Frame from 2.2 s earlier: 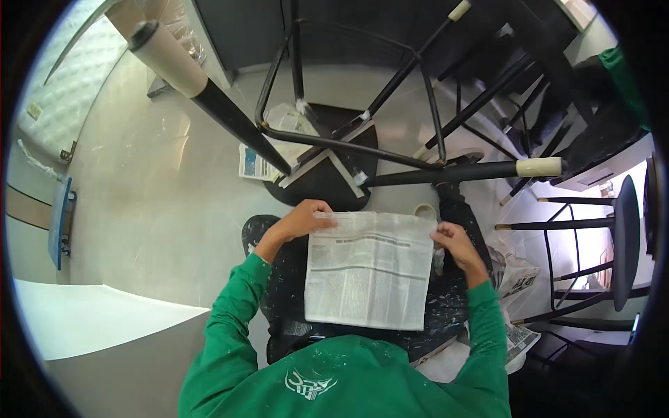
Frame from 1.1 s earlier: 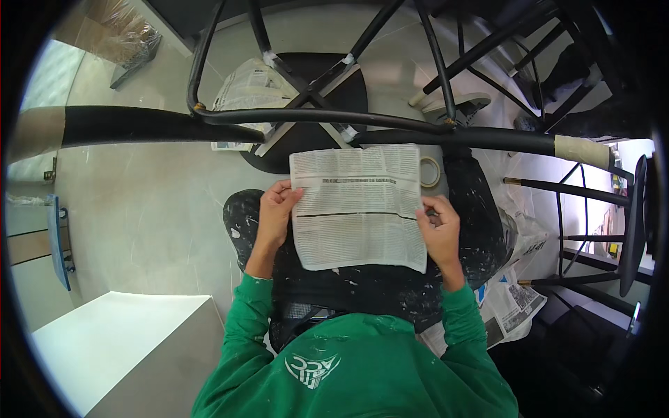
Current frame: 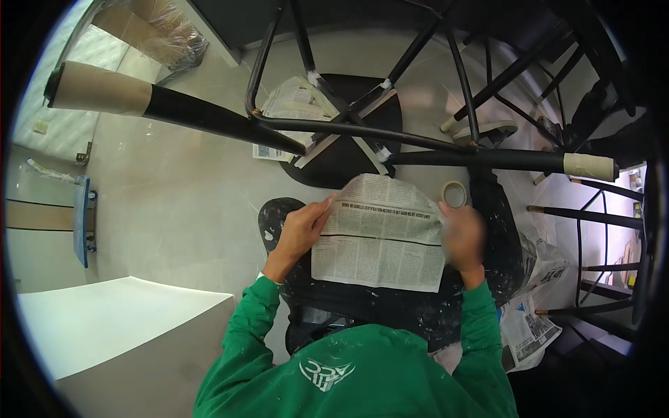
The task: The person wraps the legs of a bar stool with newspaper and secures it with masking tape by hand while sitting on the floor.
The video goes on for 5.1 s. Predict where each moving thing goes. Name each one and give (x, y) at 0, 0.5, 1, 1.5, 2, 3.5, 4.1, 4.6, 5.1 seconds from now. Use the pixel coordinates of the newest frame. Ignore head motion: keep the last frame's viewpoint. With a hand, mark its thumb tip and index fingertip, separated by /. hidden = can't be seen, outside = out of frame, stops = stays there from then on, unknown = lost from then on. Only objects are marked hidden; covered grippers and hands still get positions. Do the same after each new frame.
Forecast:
newspaper sheet with orange patch: (378, 233) (392, 248) (379, 249) (360, 264) (369, 265) (405, 253) (428, 282) (435, 276) (430, 277)
left hand: (329, 216)/(326, 202) (380, 212)/(390, 176) (379, 194)/(401, 194) (372, 204)/(380, 202) (385, 210)/(386, 205) (344, 193)/(353, 183) (418, 236)/(422, 235) (426, 234)/(427, 233) (428, 230)/(434, 221)
right hand: (448, 220)/(441, 204) (442, 217)/(427, 201) (445, 233)/(431, 218) (414, 251)/(398, 239) (395, 224)/(391, 212) (455, 221)/(447, 220) (468, 286)/(466, 282) (475, 279)/(473, 273) (470, 275)/(468, 273)

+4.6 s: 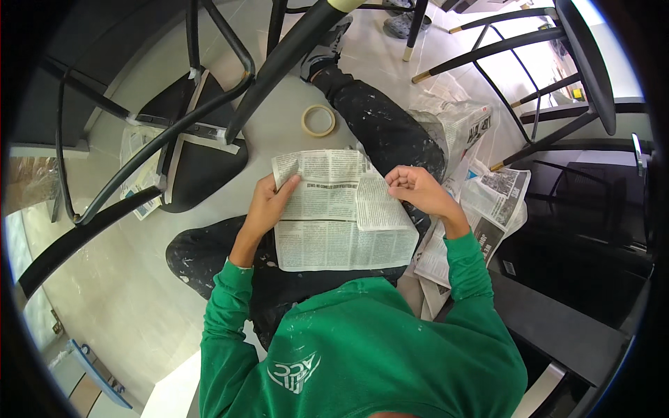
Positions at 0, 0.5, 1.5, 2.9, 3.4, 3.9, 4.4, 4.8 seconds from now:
newspaper sheet with orange patch: (340, 212) (331, 218) (330, 226) (302, 145) (301, 215) (223, 196) (212, 182) (210, 188)
left hand: (299, 180)/(305, 177) (291, 178)/(296, 164) (306, 197)/(300, 167) (288, 173)/(295, 148) (265, 202)/(269, 184) (179, 183)/(170, 158) (193, 183)/(187, 159) (198, 187)/(184, 162)
right hand: (387, 187)/(382, 183) (375, 188)/(374, 186) (346, 180)/(361, 183) (313, 157)/(313, 149) (290, 166)/(284, 154) (220, 162)/(213, 148) (216, 156)/(204, 143) (223, 174)/(211, 158)

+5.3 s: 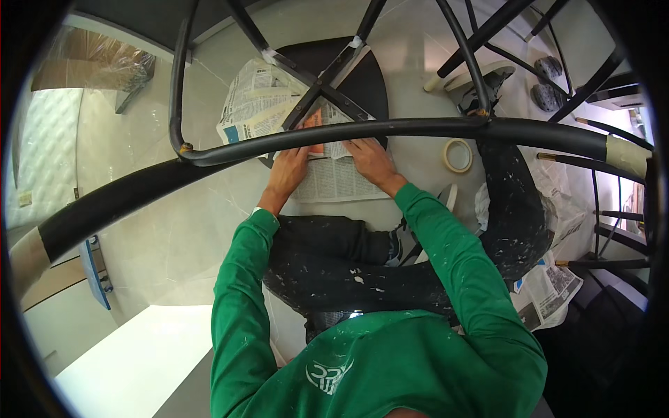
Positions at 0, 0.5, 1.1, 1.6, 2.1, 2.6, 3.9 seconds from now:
left hand: (302, 157)/(311, 136) (304, 159)/(313, 132) (302, 160)/(312, 138) (308, 163)/(319, 139) (312, 163)/(322, 140) (316, 164)/(323, 140) (319, 142)/(333, 112)
right hand: (354, 152)/(343, 136) (356, 154)/(343, 140) (356, 155)/(342, 140) (358, 154)/(342, 141) (359, 155)/(343, 140) (352, 161)/(341, 141) (340, 167)/(337, 138)

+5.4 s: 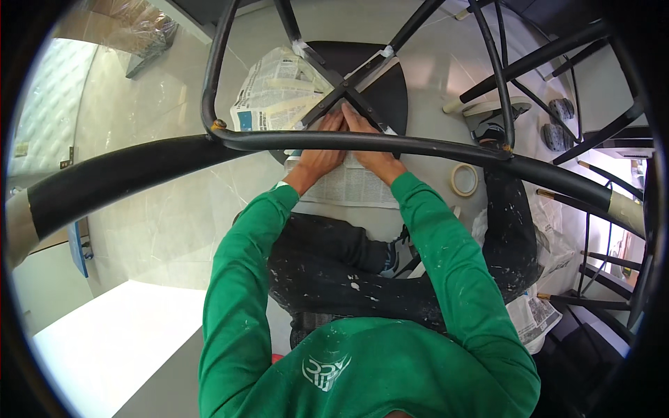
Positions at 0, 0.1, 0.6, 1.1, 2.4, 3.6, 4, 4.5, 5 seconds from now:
newspaper sheet with orange patch: (345, 172) (345, 173) (334, 176) (340, 166) (366, 173) stops
masking tape roll: (464, 180) (464, 180) (464, 180) (464, 180) hidden (392, 229) (397, 177) hidden hidden
left hand: (347, 142)/(348, 118) (346, 150)/(343, 123) (328, 191)/(310, 152) (335, 188)/(311, 148) (346, 153)/(347, 128) (386, 193)/(388, 193) (347, 111)/(344, 111) (339, 111)/(335, 112) (347, 108)/(343, 106)
right hand: (352, 132)/(345, 108) (350, 135)/(340, 113) (347, 137)/(336, 116) (343, 153)/(345, 128) (447, 176)/(453, 169) (419, 262)/(418, 249) (395, 186)/(397, 156) (378, 173)/(373, 151) (380, 168)/(376, 147)

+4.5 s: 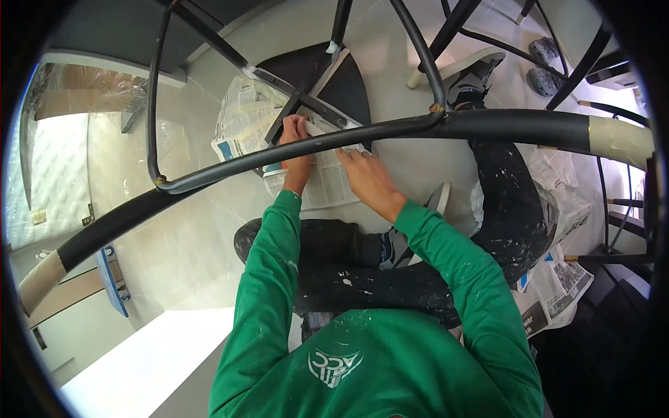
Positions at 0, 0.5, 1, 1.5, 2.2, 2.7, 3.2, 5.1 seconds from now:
left hand: (301, 119)/(299, 120) (304, 115)/(301, 113) (306, 115)/(302, 110) (308, 115)/(296, 105) (308, 116)/(301, 109) (314, 134)/(315, 118) (318, 136)/(318, 120) (326, 133)/(316, 111)
right hand: (352, 167)/(341, 147) (352, 163)/(343, 143) (340, 149)/(338, 136) (341, 148)/(336, 140) (342, 146)/(335, 137) (339, 148)/(335, 139) (339, 147)/(335, 140) (375, 166)/(365, 149)

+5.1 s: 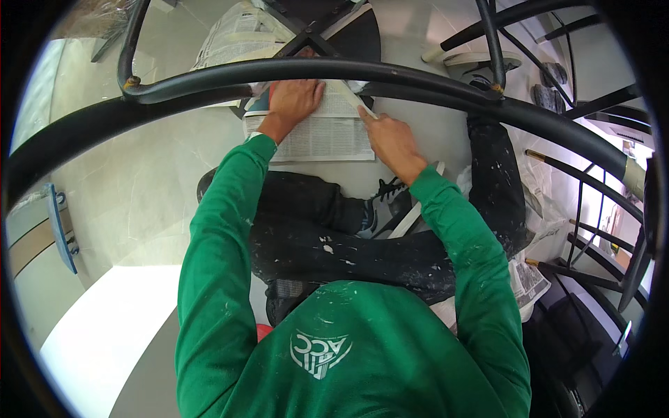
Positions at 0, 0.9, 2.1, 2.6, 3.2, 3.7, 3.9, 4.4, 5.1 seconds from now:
masking tape roll: (374, 122) (370, 120) hidden hidden hidden (397, 138) (400, 131) hidden hidden
left hand: (323, 82)/(319, 57) (337, 90)/(316, 54) (354, 131)/(360, 101) (365, 119)/(357, 98) (368, 115)/(351, 96) (363, 114)/(348, 94) (367, 114)/(349, 94) (373, 118)/(350, 94) (263, 91)/(256, 84)
right hand: (369, 128)/(362, 108) (368, 127)/(360, 107) (367, 120)/(374, 109) (375, 121)/(380, 116) (360, 123)/(377, 113) (368, 122)/(369, 119) (371, 128)/(371, 125) (401, 130)/(402, 128) (386, 98)/(388, 96)

